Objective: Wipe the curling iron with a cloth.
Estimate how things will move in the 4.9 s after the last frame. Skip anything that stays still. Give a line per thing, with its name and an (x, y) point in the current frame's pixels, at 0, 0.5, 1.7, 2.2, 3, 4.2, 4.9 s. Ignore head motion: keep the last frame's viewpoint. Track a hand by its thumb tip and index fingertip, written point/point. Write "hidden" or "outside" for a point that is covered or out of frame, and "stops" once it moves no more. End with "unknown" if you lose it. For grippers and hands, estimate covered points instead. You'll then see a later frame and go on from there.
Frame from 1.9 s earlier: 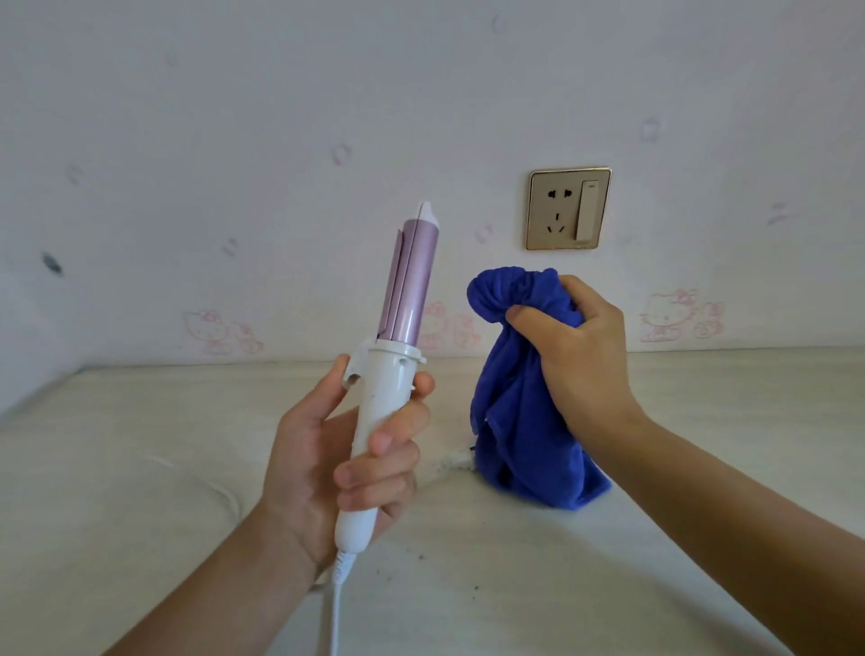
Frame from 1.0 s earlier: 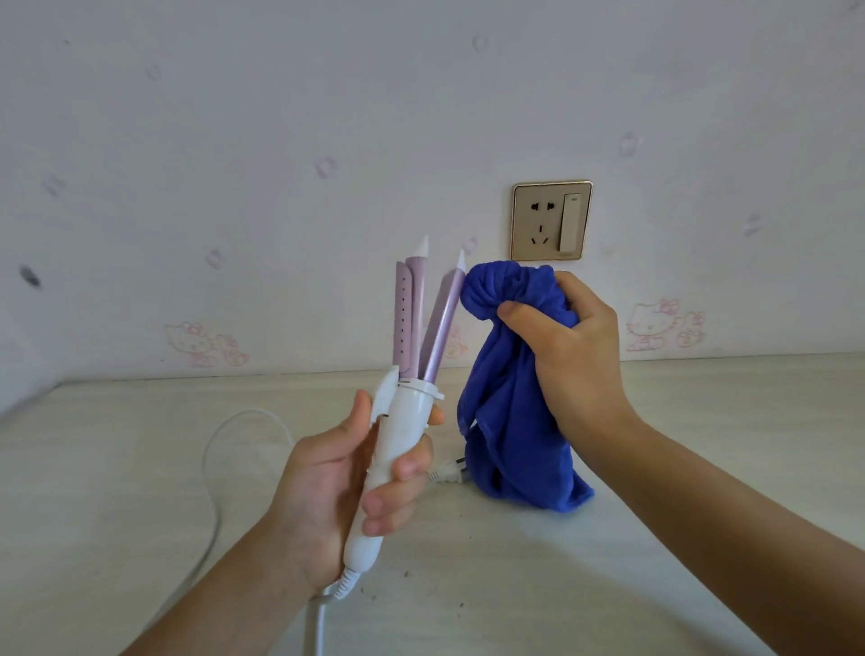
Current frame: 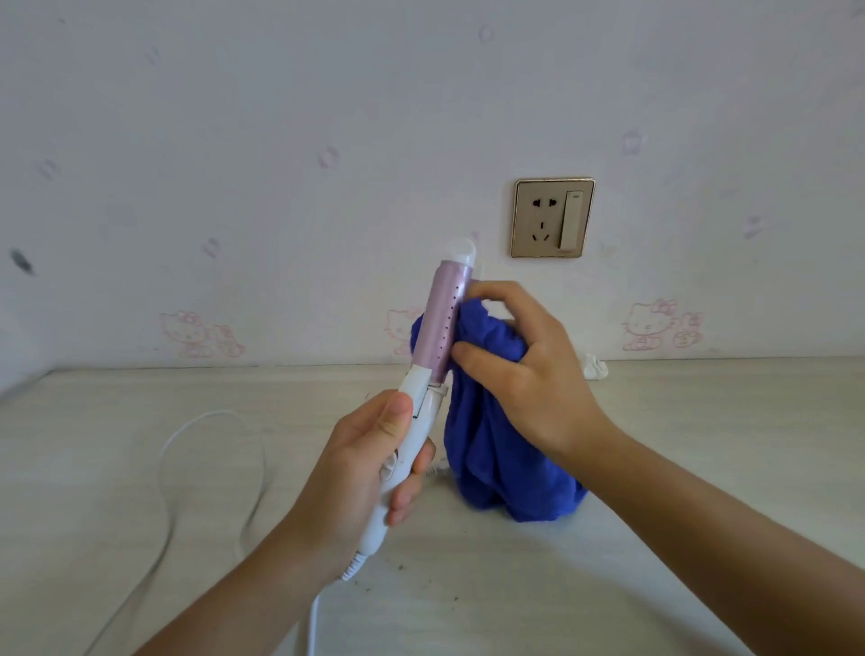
white and purple curling iron: (419, 402) (414, 397) (429, 430) (422, 419) (427, 424) (393, 411) (361, 466)
blue cloth: (497, 419) (482, 430) (509, 409) (496, 415) (509, 415) (470, 442) (584, 432)
left hand: (406, 401)/(430, 429) (403, 398)/(420, 441) (422, 417)/(436, 457) (417, 405)/(432, 448) (422, 406)/(435, 448) (387, 406)/(387, 452) (396, 488)/(360, 466)
right hand: (461, 347)/(457, 311) (446, 369)/(455, 359) (490, 327)/(502, 322) (470, 346)/(481, 339) (478, 346)/(490, 343) (440, 385)/(440, 369) (553, 395)/(542, 385)

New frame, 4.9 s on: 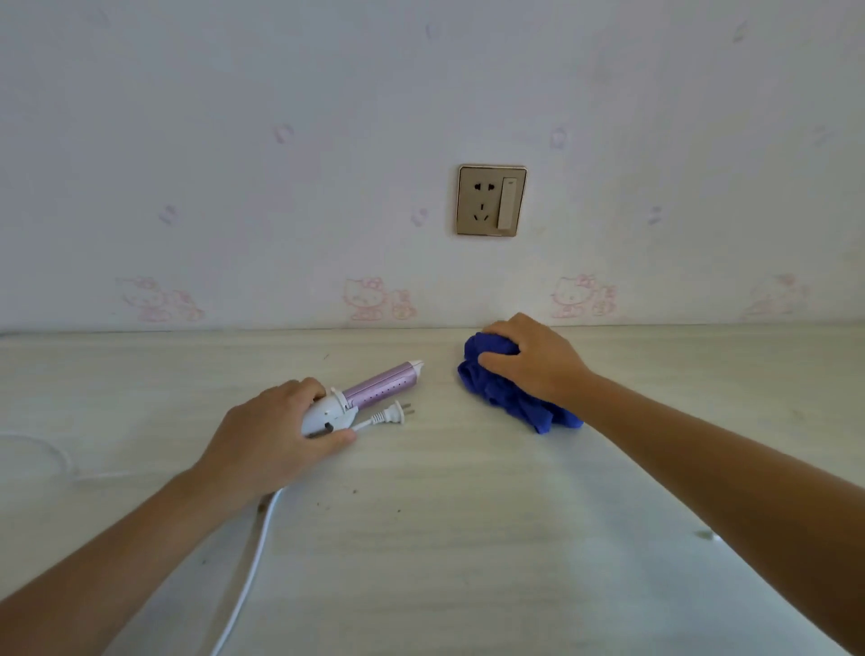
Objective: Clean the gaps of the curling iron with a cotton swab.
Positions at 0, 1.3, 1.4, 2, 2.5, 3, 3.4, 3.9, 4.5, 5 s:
white and purple curling iron: (322, 415) (327, 408) (327, 408) (327, 408) (327, 408) (327, 408) (327, 408) (330, 393) (378, 410) (373, 402)
blue cloth: (511, 384) (531, 373) stops
white cotton swab: hidden (780, 529) (773, 529) (483, 503) (472, 488) (502, 474) (468, 479) (450, 444) (428, 429) (400, 421)
left hand: (352, 431)/(320, 415) (732, 510)/(716, 511) (727, 514)/(711, 513) (459, 507)/(461, 512) (460, 488)/(434, 507) (496, 463)/(469, 490) (424, 465)/(406, 443) (360, 397)/(318, 419) (371, 373)/(409, 415) (360, 368)/(397, 404)
right hand: (486, 354)/(478, 346) (780, 528)/(779, 531) (772, 532)/(776, 534) (478, 496)/(488, 514) (478, 485)/(522, 503) (512, 468)/(552, 502) (481, 482)/(474, 493) (465, 455)/(450, 456) (432, 428)/(433, 439) (404, 420)/(400, 430)

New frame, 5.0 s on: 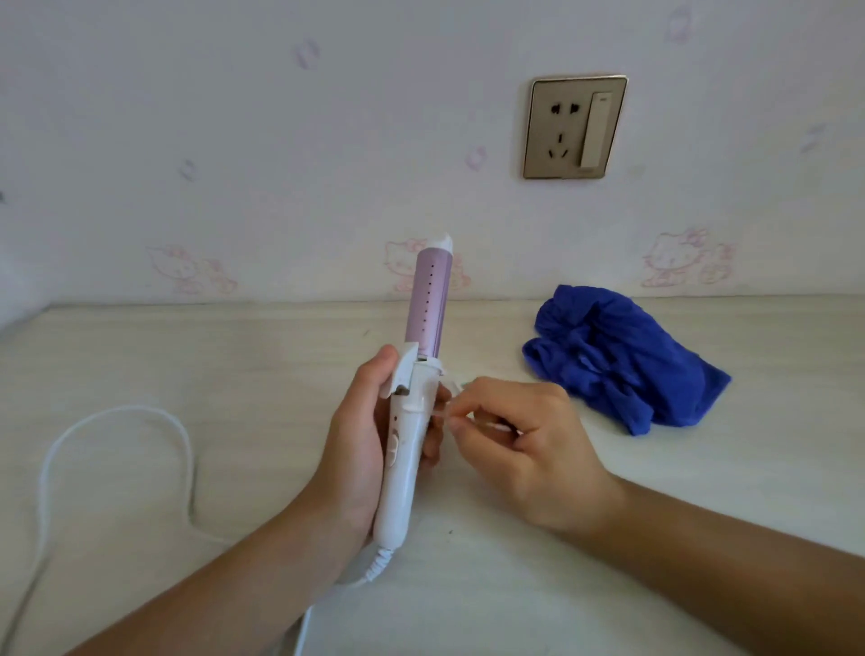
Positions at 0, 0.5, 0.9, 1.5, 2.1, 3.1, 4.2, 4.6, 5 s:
white and purple curling iron: (418, 391) (417, 392) (417, 395) (432, 403) (429, 403) (426, 396) (427, 396) (430, 404) (425, 403)
white cotton swab: (453, 417) (449, 425) (454, 419) (462, 399) (461, 402) (454, 448) (439, 465) (457, 425) (463, 413)
left hand: (400, 347)/(448, 395) (412, 349)/(451, 386) (424, 358)/(452, 393) (412, 350)/(470, 408) (411, 353)/(473, 404) (414, 352)/(460, 391) (415, 355)/(463, 395) (409, 351)/(466, 413) (409, 353)/(467, 408)
right hand: (457, 416)/(452, 429) (463, 423)/(467, 440) (470, 421)/(470, 439) (478, 399)/(473, 417) (476, 406)/(470, 428) (466, 441)/(463, 463) (455, 465)/(446, 483) (473, 422)/(466, 440) (477, 416)/(475, 433)

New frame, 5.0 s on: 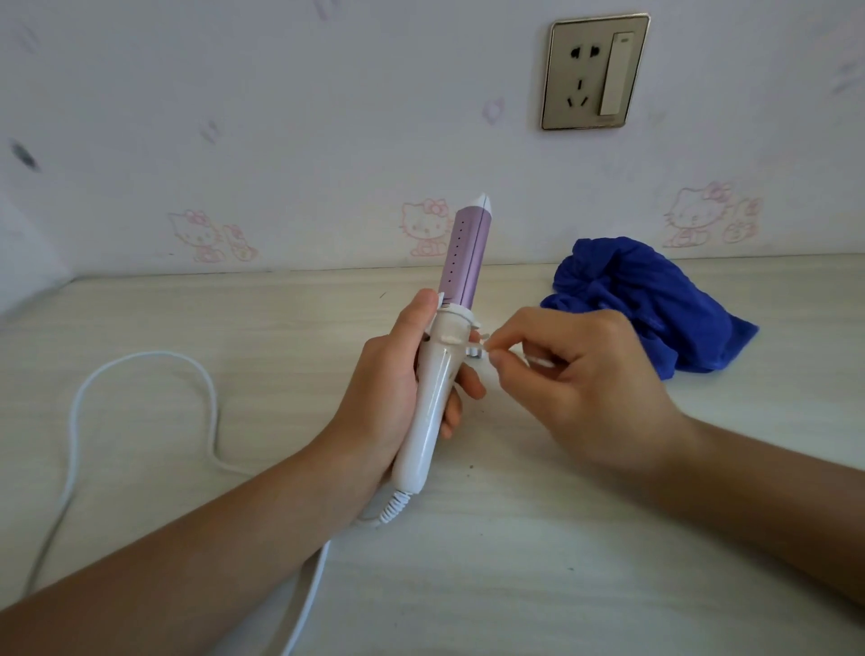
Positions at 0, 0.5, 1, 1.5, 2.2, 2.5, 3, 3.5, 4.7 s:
white and purple curling iron: (445, 344) (437, 341) (447, 342) (444, 343) (453, 346) (453, 347) (445, 349) (444, 351) (426, 338)
white cotton swab: (484, 348) (471, 372) (457, 415) (449, 461) (472, 382) (469, 390) (474, 377) (487, 349) (458, 413)
left hand: (429, 286)/(487, 346) (416, 284)/(476, 333) (419, 292)/(480, 334) (432, 295)/(481, 332) (426, 308)/(474, 337) (430, 309)/(476, 342) (414, 304)/(479, 347) (416, 307)/(477, 348) (396, 312)/(449, 329)
right hand: (498, 351)/(496, 367) (484, 370)/(484, 389) (467, 413)/(470, 431) (460, 458)/(466, 476) (481, 381)/(479, 399) (477, 387)/(480, 407) (485, 378)/(492, 398) (501, 349)/(499, 367) (469, 413)/(471, 428)

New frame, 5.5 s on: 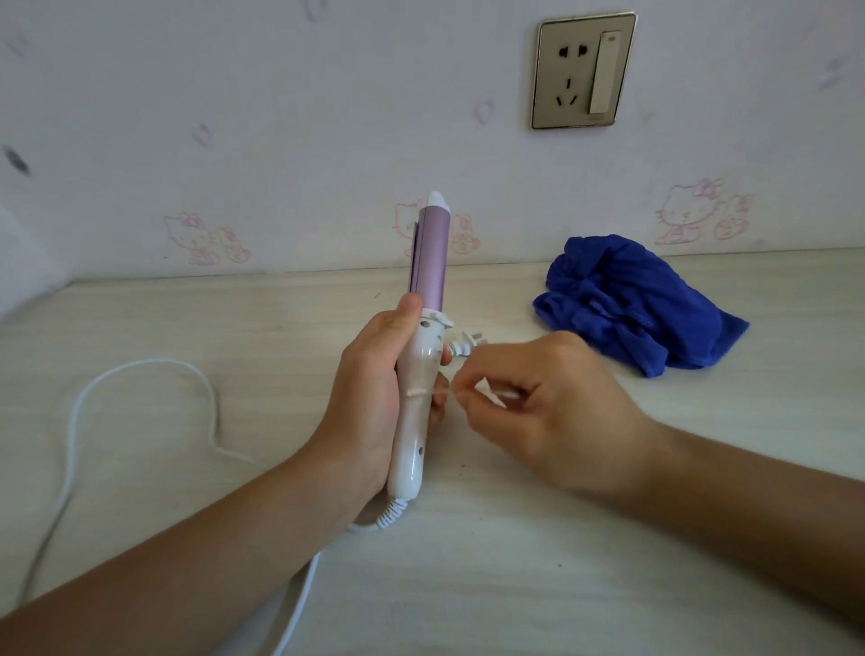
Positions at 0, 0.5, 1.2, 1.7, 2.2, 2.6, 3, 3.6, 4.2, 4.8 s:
white cotton swab: (457, 392) (456, 395) (464, 358) (464, 352) (461, 361) (447, 411) (464, 363) (435, 463) (446, 417) (453, 385)
left hand: (414, 296)/(447, 333) (413, 300)/(456, 340) (415, 297)/(445, 333) (439, 298)/(438, 331) (433, 300)/(446, 341) (428, 296)/(446, 338) (429, 301)/(439, 338) (427, 298)/(425, 334) (406, 301)/(451, 348) (420, 294)/(467, 327)
right hand: (467, 389)/(467, 412) (463, 386)/(462, 405) (474, 359)/(472, 379) (476, 353)/(473, 370) (472, 366)/(470, 384) (455, 405)/(454, 427) (473, 366)/(474, 384) (450, 451)/(454, 471) (455, 415)/(453, 432) (464, 378)/(464, 398)

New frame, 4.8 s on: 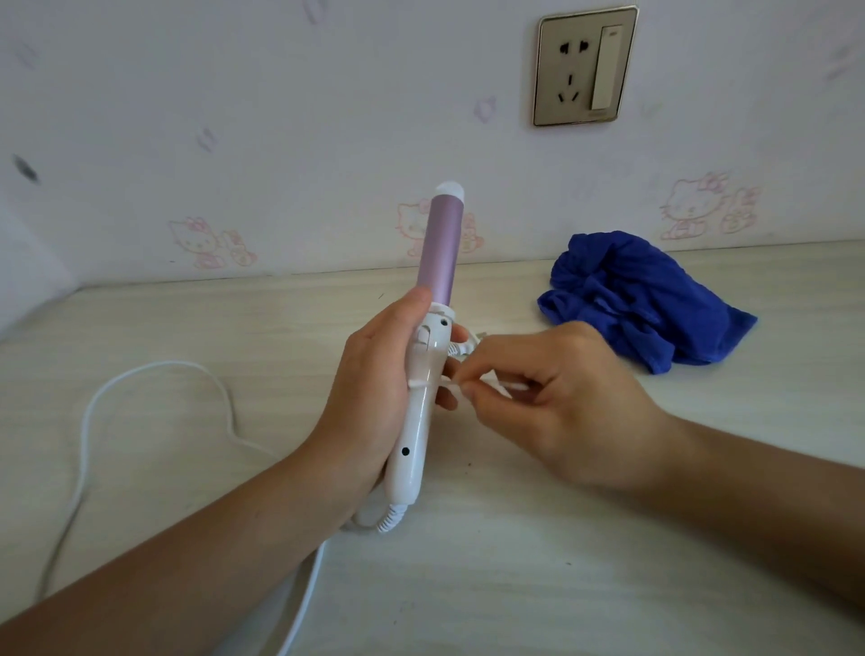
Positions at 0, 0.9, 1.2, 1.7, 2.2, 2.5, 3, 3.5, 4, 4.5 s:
white and purple curling iron: (427, 344) (425, 355) (425, 353) (424, 347) (415, 349) (425, 358) (426, 371) stops
white cotton swab: (458, 384) (461, 386) (457, 404) (467, 370) (470, 362) (471, 351) (459, 385) (455, 404) (469, 371) (484, 341)
left hand: (424, 294)/(471, 326) (418, 300)/(473, 340) (424, 301)/(465, 342) (412, 296)/(464, 319) (418, 291)/(441, 321) (430, 295)/(462, 345) (427, 309)/(468, 356) (422, 315)/(464, 358) (416, 320)/(461, 349) (418, 319)/(456, 359)
right hand: (469, 376)/(469, 397) (469, 388)/(471, 409) (467, 403)/(470, 420) (480, 372)/(479, 394) (480, 357)/(484, 379) (486, 349)/(481, 367) (476, 382)/(475, 402) (463, 405)/(464, 429) (479, 370)/(481, 391) (496, 339)/(495, 360)

